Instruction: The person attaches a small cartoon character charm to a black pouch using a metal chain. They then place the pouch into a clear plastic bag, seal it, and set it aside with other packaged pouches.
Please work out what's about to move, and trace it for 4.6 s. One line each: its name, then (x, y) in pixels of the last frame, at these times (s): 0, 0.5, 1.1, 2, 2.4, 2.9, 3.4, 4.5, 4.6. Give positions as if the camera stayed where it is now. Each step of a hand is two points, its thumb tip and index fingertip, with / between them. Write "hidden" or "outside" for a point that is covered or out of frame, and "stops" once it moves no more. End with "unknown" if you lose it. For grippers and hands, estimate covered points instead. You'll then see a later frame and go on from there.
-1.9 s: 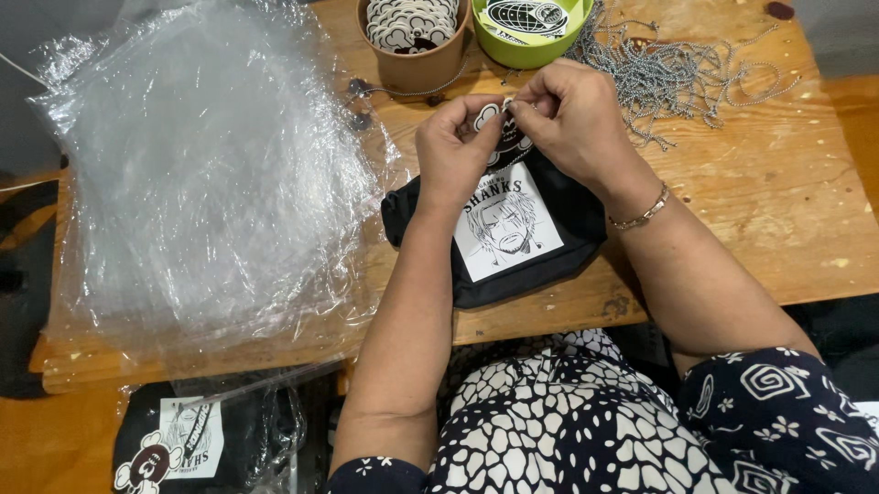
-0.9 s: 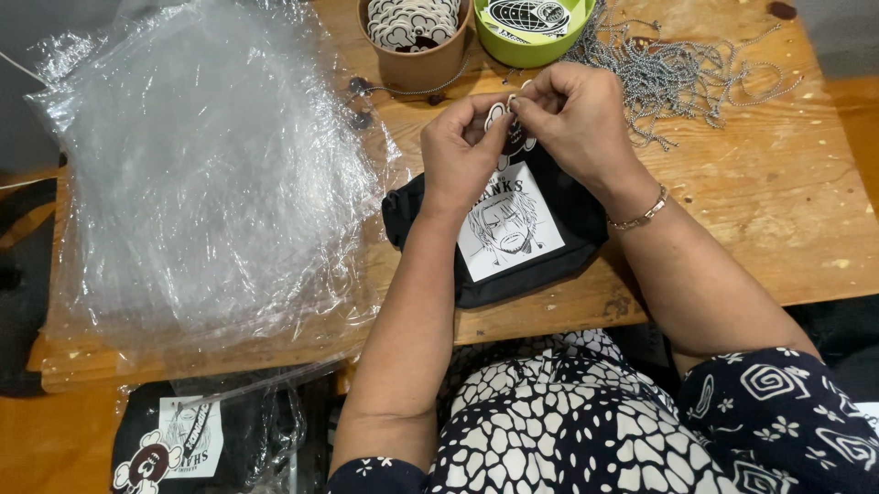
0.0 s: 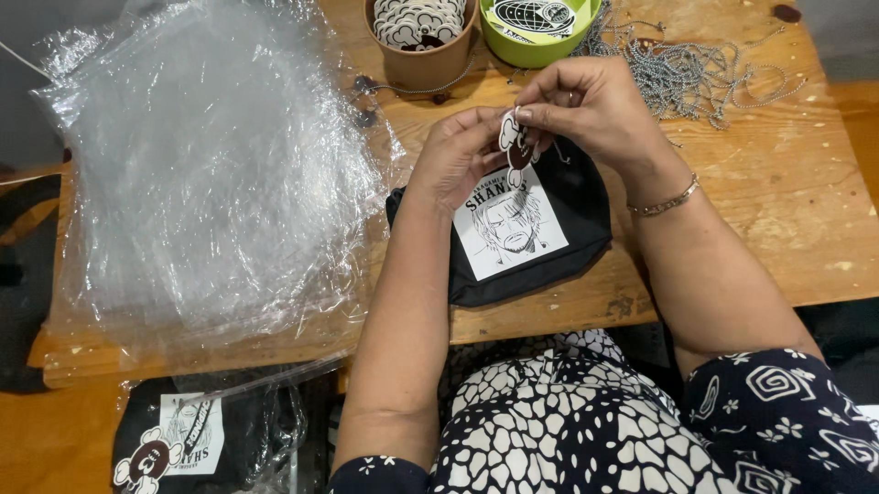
black pouch with white portrait patch: (501, 224) (501, 224) (501, 224) (501, 224) (501, 224) (501, 224) (488, 221) stops
skull and crossbones charm: (518, 145) (519, 147) (517, 159) (518, 183) (523, 179) (528, 178) (544, 215) (516, 193) (516, 192)
short metal ball chain: (519, 110) (520, 108) (506, 118) (494, 141) (498, 121) (510, 127) (524, 174) (517, 157) (518, 156)
left hand: (508, 122)/(511, 116) (510, 118)/(514, 115) (488, 103)/(493, 118) (473, 115)/(474, 119) (483, 111)/(483, 120) (495, 100)/(508, 110) (490, 158)/(482, 145) (528, 114)/(504, 129) (528, 125)/(508, 127)
right hand: (512, 117)/(519, 106) (517, 113)/(521, 108) (508, 130)/(513, 120) (503, 154)/(495, 145) (505, 108)/(515, 119) (506, 137)/(518, 148) (512, 177)/(525, 185) (519, 158)/(525, 163) (516, 159)/(533, 168)

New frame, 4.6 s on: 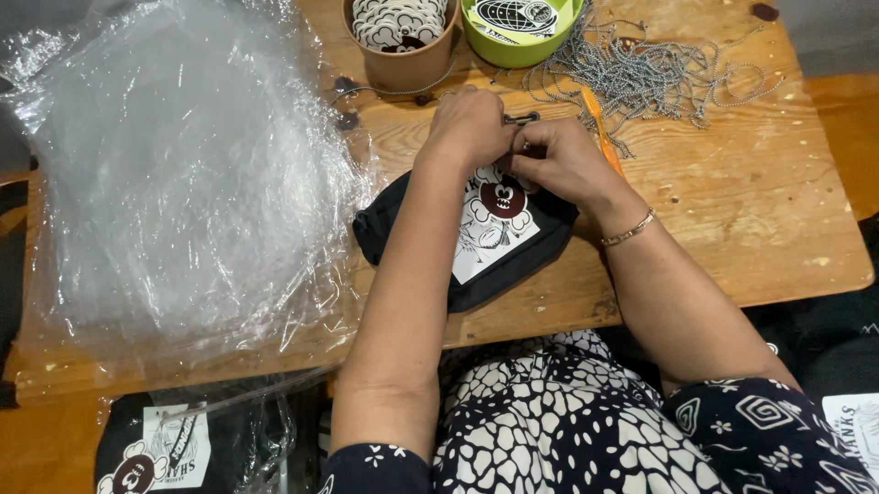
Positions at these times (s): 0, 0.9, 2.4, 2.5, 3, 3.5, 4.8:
skull and crossbones charm: (501, 196) (501, 184) (496, 177) stops
short metal ball chain: (503, 161) (503, 138) (500, 126) (498, 123) (495, 130) (479, 132) (477, 124)
left hand: (512, 128)/(492, 130) (494, 145)/(499, 145) (490, 131)/(494, 120) (490, 126)/(491, 116) (478, 126)/(467, 111) (474, 123)/(468, 111) (474, 116)/(468, 118)
right hand: (501, 163)/(518, 172) (512, 141)/(512, 134) (497, 119)/(501, 126) (496, 119)/(501, 124) (496, 126)/(500, 129) (480, 129)/(485, 139) (479, 122)/(485, 128)

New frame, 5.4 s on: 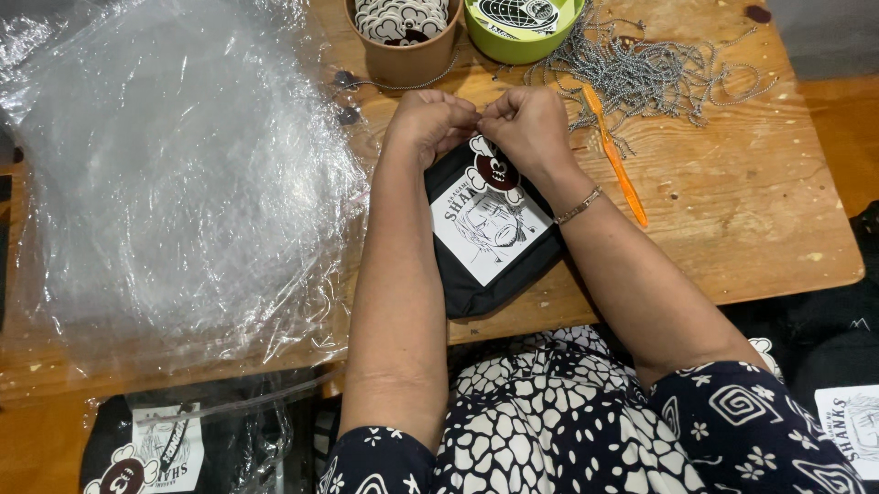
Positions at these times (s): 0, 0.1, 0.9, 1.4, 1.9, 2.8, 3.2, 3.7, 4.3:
skull and crossbones charm: (496, 167) (495, 166) (495, 172) (494, 171) (482, 167) (508, 170) (515, 162) (506, 161) (506, 159)
short metal ball chain: (479, 119) (479, 118) (481, 122) (480, 120) (476, 119) (493, 113) (489, 117) (492, 103) (489, 99)
left hand: (480, 119)/(472, 109) (480, 119)/(472, 107) (477, 117)/(481, 107) (481, 113)/(480, 109) (470, 105)/(474, 86) (488, 109)/(491, 95) (484, 110)/(491, 97) (494, 100)/(493, 89) (488, 87)/(486, 80)
right hand: (478, 125)/(484, 124) (479, 125)/(484, 124) (476, 125)/(487, 129) (473, 125)/(484, 126) (496, 144)/(491, 118) (498, 106)/(497, 105) (494, 116)/(504, 107) (497, 102)/(497, 114) (487, 105)/(493, 115)

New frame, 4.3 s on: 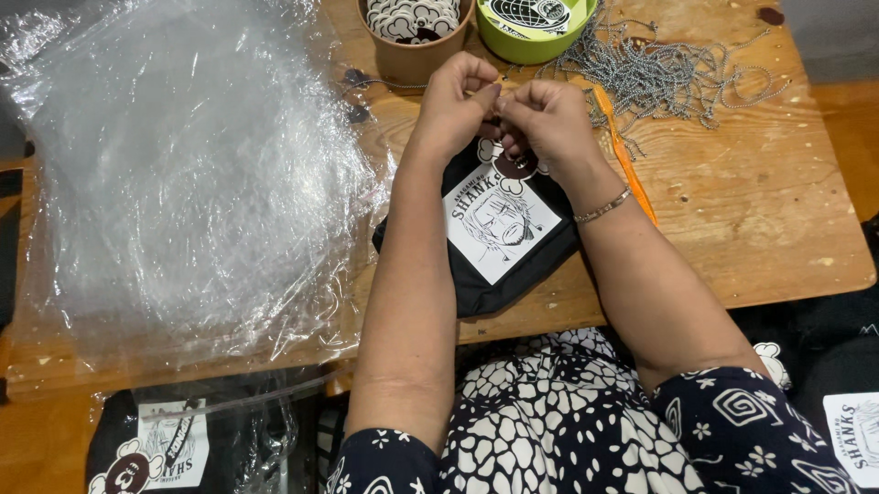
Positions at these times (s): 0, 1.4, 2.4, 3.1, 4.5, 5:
left hand: (499, 87)/(497, 80) (497, 102)/(498, 105) (495, 101)/(500, 87) (511, 101)/(510, 99) (509, 104)/(506, 111) (498, 106)/(497, 115)
right hand: (497, 104)/(503, 115) (504, 105)/(501, 111) (499, 109)/(497, 111) (509, 102)/(509, 110) (510, 117)/(508, 115) (502, 107)/(508, 109)

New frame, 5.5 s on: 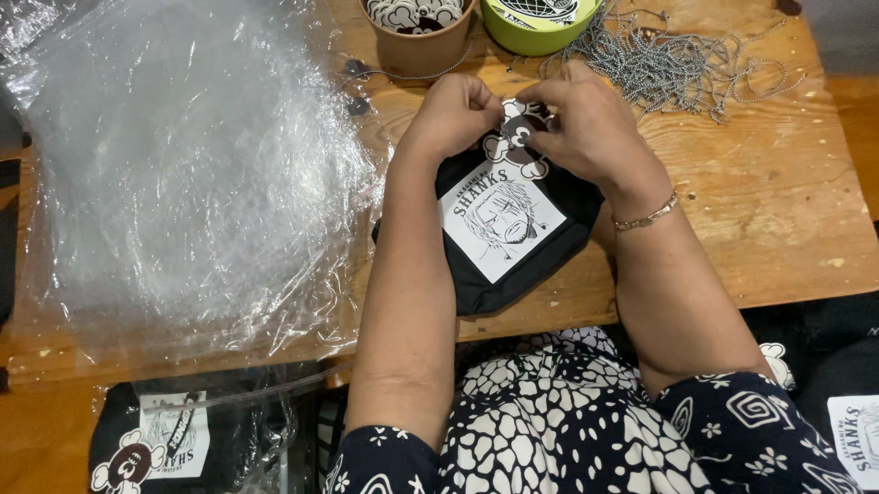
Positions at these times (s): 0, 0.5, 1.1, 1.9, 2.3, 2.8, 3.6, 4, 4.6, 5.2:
black pouch with white portrait patch: (493, 215) (495, 216) (494, 216) (494, 222) (493, 220) (499, 224) (506, 182) (492, 175) (497, 185) (496, 195)
skull and crossbones charm: (519, 140) (515, 145) (518, 149) (532, 147) (529, 145) (538, 157) (573, 174) (551, 173) (558, 181) (557, 219)
short metal ball chain: (505, 110) (505, 114) (508, 125) hidden hidden hidden hidden hidden hidden (575, 201)
left hand: (501, 114)/(499, 120) (497, 111)/(498, 116) (500, 112)/(499, 119) (548, 198)/(495, 120) (544, 227)/(487, 114) (537, 200)/(481, 92) (476, 153)/(462, 107) (486, 147)/(460, 117) (480, 140)/(466, 87) (464, 103)/(437, 62)
right hand: (518, 137)/(520, 101) (507, 131)/(518, 125) (532, 136)/(532, 145) (563, 142)/(552, 125) (533, 173)/(507, 116) (535, 163)/(529, 121) (563, 153)/(561, 117) (545, 157)/(559, 154) (541, 170)/(587, 161) (522, 176)/(543, 158)

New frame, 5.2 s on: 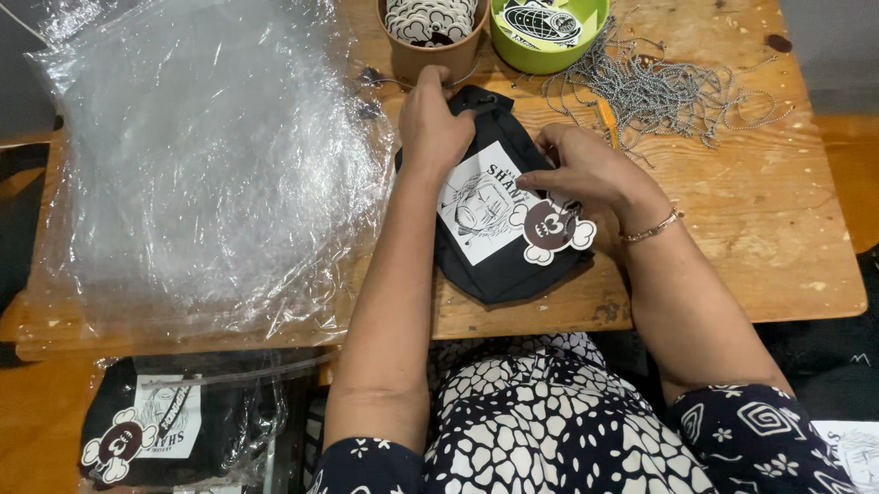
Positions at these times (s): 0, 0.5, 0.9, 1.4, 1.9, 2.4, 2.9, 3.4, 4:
black pouch with white portrait patch: (494, 200) (503, 204) (513, 208) (511, 204) (500, 191) (489, 197) stops
skull and crossbones charm: (551, 226) (561, 224) (572, 225) (571, 224) (544, 221) stops
short metal ball chain: (569, 210) (581, 209) (593, 214) (591, 212) (563, 210) (560, 219) stops
left hand: (471, 114)/(447, 75) (471, 95)/(439, 107) (477, 81)/(497, 76) (500, 101)/(497, 127) (471, 120)/(455, 104) (508, 44)/(508, 44) (513, 30)/(525, 21) outside/(525, 29) (508, 125)/(506, 111)
right hand: (520, 185)/(541, 169) (522, 178)/(548, 168) (519, 141)/(532, 139) (523, 133)/(531, 126) (509, 136)/(510, 130) (575, 11)/(557, 15) (551, 38)/(556, 32) outside/(584, 14) (539, 107)/(524, 104)

